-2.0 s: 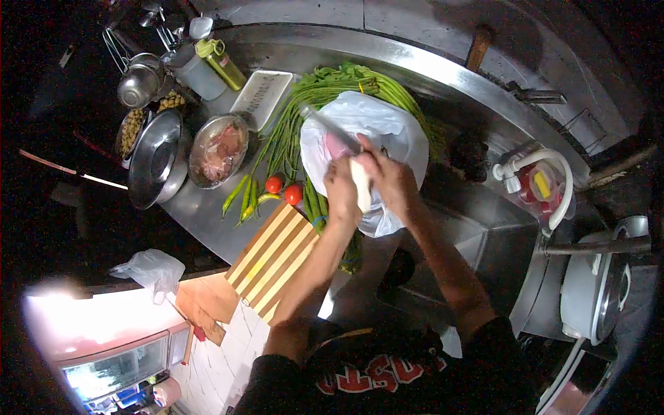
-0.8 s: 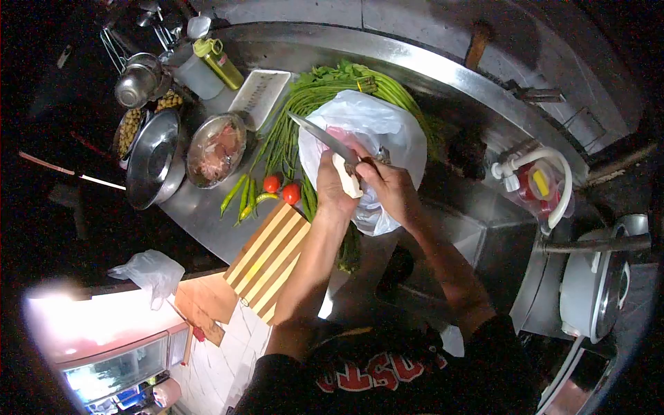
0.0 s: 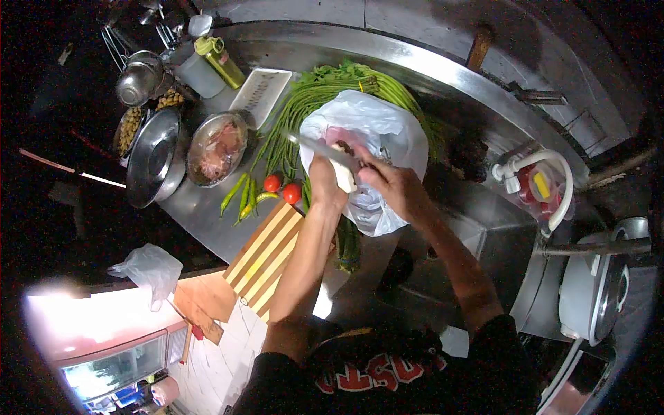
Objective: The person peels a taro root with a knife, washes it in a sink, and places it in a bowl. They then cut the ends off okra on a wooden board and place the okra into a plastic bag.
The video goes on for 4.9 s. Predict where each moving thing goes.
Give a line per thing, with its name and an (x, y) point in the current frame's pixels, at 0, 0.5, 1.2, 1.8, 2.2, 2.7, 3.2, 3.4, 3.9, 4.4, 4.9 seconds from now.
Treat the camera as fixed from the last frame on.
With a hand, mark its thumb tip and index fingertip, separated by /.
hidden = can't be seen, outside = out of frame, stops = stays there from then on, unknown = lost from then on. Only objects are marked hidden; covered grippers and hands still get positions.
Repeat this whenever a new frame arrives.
taro root: (343, 171) (357, 177) (333, 180) (327, 160) (323, 159) (337, 174) (350, 181) (341, 180) (353, 183) (334, 163) (335, 149)
white-handled kitchen knife: (330, 154) (346, 133) (363, 139) (308, 188) (306, 188) (321, 155) (350, 123) (347, 138) (323, 165) (344, 143) (319, 166)
left hand: (320, 137)/(339, 137) (340, 144)/(357, 148) (310, 147)/(341, 152) (311, 134)/(323, 131) (308, 135)/(320, 132) (317, 139)/(333, 135) (327, 147)/(351, 150) (315, 151)/(342, 151) (337, 152)/(345, 151) (317, 132)/(335, 134) (321, 127)/(333, 127)
right hand: (364, 170)/(362, 145) (371, 165)/(368, 135) (372, 151)/(377, 126) (346, 203)/(344, 166) (344, 206)/(341, 169) (356, 178)/(351, 150) (373, 148)/(372, 130) (374, 160)/(377, 140) (355, 184)/(357, 152) (372, 167)/(372, 145) (351, 188)/(353, 150)

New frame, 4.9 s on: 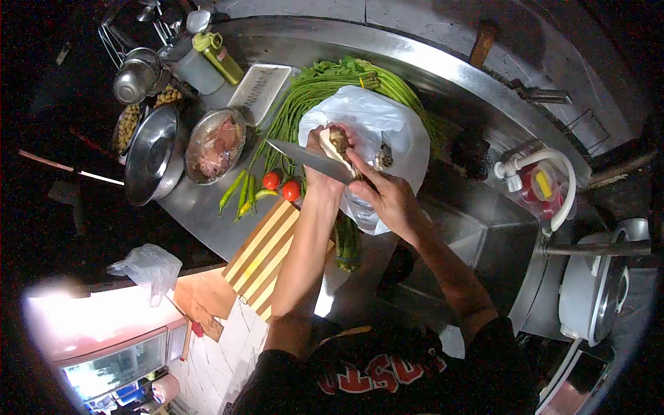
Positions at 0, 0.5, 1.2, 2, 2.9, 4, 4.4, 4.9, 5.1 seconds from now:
taro root: (335, 146) (343, 154) (349, 172) (336, 169) (344, 181) (332, 167) (335, 146) stops
white-handled kitchen knife: (319, 164) (326, 153) (330, 156) (339, 145) (336, 155) (343, 133) (316, 165) (317, 169) (319, 158)
left hand: (320, 124)/(333, 124) (325, 127)/(339, 126) (328, 136)/(345, 138) (314, 134)/(338, 132) (317, 144)/(343, 149) (319, 133)/(341, 139) (318, 127)/(331, 125) (313, 130)/(327, 131) (318, 136)/(333, 135)
right hand: (351, 187)/(354, 148) (362, 172)/(357, 143) (367, 177)/(364, 146) (364, 169)/(366, 141) (366, 177)/(369, 147) (371, 151)/(380, 139) (353, 183)/(352, 152) (352, 189)/(352, 154) (354, 179)/(351, 148)

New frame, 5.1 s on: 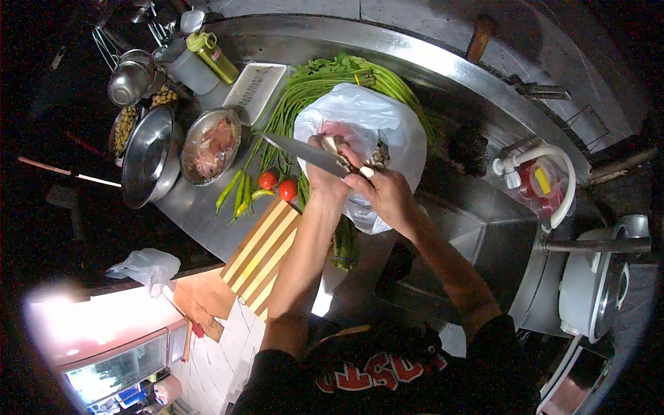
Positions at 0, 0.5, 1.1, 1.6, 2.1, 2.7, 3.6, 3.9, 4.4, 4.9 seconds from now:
taro root: (332, 146) (332, 148) (329, 169) (350, 180) (344, 178) (336, 181) (348, 181) (337, 177) (324, 196) (254, 267)
white-handled kitchen knife: (313, 157) (314, 163) (328, 146) (315, 147) (319, 163) (327, 155) (325, 150) (335, 148) (337, 167) (285, 240)
white plastic bag: (365, 140) (365, 140) (365, 140) (365, 140) (365, 140) (365, 140) (365, 140) (365, 140) (354, 141) (346, 154)
left hand: (313, 135)/(328, 134) (311, 134)/(327, 133) (306, 132)/(333, 137) (329, 147)/(348, 148) (323, 147)/(342, 148) (315, 147)/(346, 156) (333, 149)/(355, 156) (328, 141)/(339, 159) (315, 165)/(322, 173) (242, 236)/(263, 257)
right hand: (349, 178)/(346, 146) (355, 181)/(351, 153) (359, 165)/(357, 143) (352, 169)/(351, 140) (355, 186)/(357, 150) (361, 180)/(362, 149) (362, 172)/(358, 148) (362, 164)/(367, 140) (377, 135)/(385, 125) (364, 128)/(380, 120)

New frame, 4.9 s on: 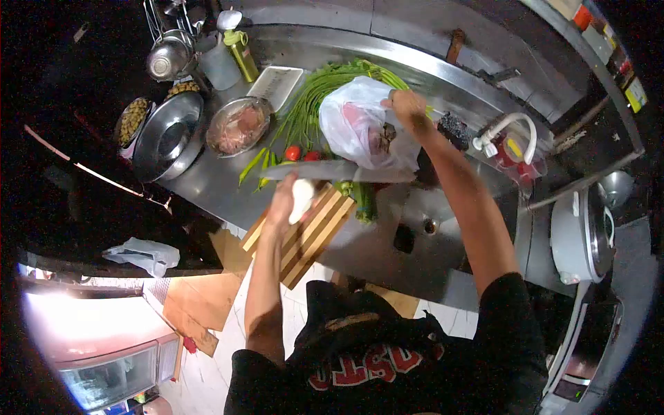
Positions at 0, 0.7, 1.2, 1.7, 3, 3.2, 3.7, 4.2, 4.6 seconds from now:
taro root: (301, 198) (272, 238) (450, 210) hidden (475, 195) (473, 199) hidden hidden hidden
white-handled kitchen knife: (332, 171) (313, 221) stops
left hand: (294, 167)/(311, 187) (294, 216)/(295, 227) (469, 183)/(473, 187) (478, 191)/(481, 192) (486, 185)/(479, 185) (467, 181)/(476, 182) (486, 187)/(484, 192) (471, 189)/(471, 200) (478, 183)/(480, 206)
right hand: (384, 99)/(393, 96) (480, 168)/(481, 170) (493, 144)/(486, 141) (492, 173)/(482, 173) (481, 190)/(483, 182) (487, 177)/(480, 178) (482, 152)/(485, 141) (486, 193)/(479, 191) (486, 220)/(481, 216)

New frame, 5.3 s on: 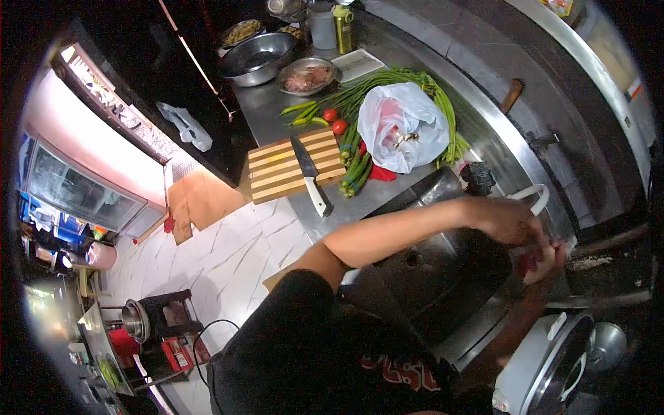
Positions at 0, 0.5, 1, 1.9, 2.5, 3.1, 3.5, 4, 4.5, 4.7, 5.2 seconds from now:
taro root: (535, 270) (480, 286) (431, 295) (387, 184) (344, 98) (242, 103) stops
small steel strainer bowl: hidden hidden hidden (267, 63) (247, 49) (247, 104) stops
bunch of okra: (356, 174) (356, 174) (356, 174) (356, 174) (356, 174) (356, 174) (356, 174) (363, 174) (342, 165) (342, 162) (362, 166)
blue rubber band: (350, 186) (350, 186) hidden hidden hidden hidden hidden hidden (340, 179) (341, 180) (323, 202)
left hand: (514, 246)/(521, 245) (445, 260)/(460, 257) (240, 53)/(238, 53) (242, 58)/(246, 61) (228, 68)/(234, 61) (238, 131)/(240, 130) (240, 127)/(247, 120) (285, 146)/(291, 141) (322, 168)/(323, 164) (324, 168)/(326, 163) (323, 187)/(317, 182)
right hand: (544, 240)/(536, 236) (478, 253)/(469, 251) (447, 288)/(441, 291) (442, 276)/(444, 278) (283, 69)/(299, 54) (301, 175)/(315, 163) (313, 186)/(321, 176) (355, 175)/(366, 172) (333, 161)/(336, 162) (329, 162)/(328, 159) (345, 157)/(355, 154)

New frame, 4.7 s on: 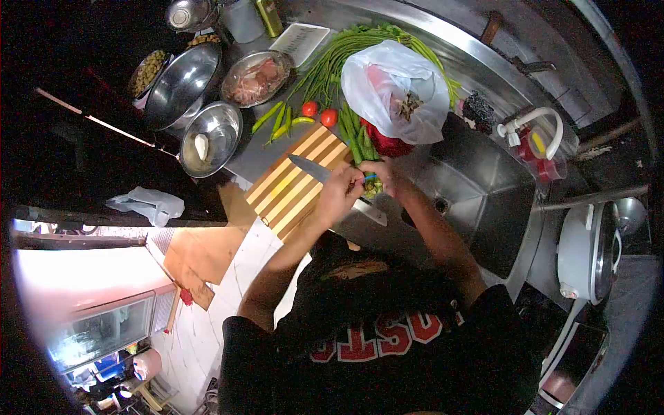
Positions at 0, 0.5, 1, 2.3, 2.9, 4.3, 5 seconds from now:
bunch of okra: (368, 161) (390, 154) (380, 155) hidden (375, 153) stops
bunch of okra: (349, 129) (349, 129) (352, 130) (357, 154) (363, 174) (360, 142) (360, 142)
blue rubber band: (369, 177) (361, 208) (348, 147) hidden hidden hidden hidden
blue rubber band: hidden hidden hidden (348, 183) (345, 217) (330, 202) (430, 283)
left hand: (359, 179)/(358, 172) (367, 199)/(359, 198) (349, 140)/(347, 136) (355, 182)/(346, 176) (348, 207)/(339, 205) (340, 194)/(338, 189) (439, 291)/(446, 278)
right hand: (365, 172)/(356, 167) (380, 157)/(380, 147) (368, 167)/(384, 134) (346, 142)/(344, 137) (366, 164)/(366, 157) (381, 173)/(363, 181) (437, 298)/(436, 295)

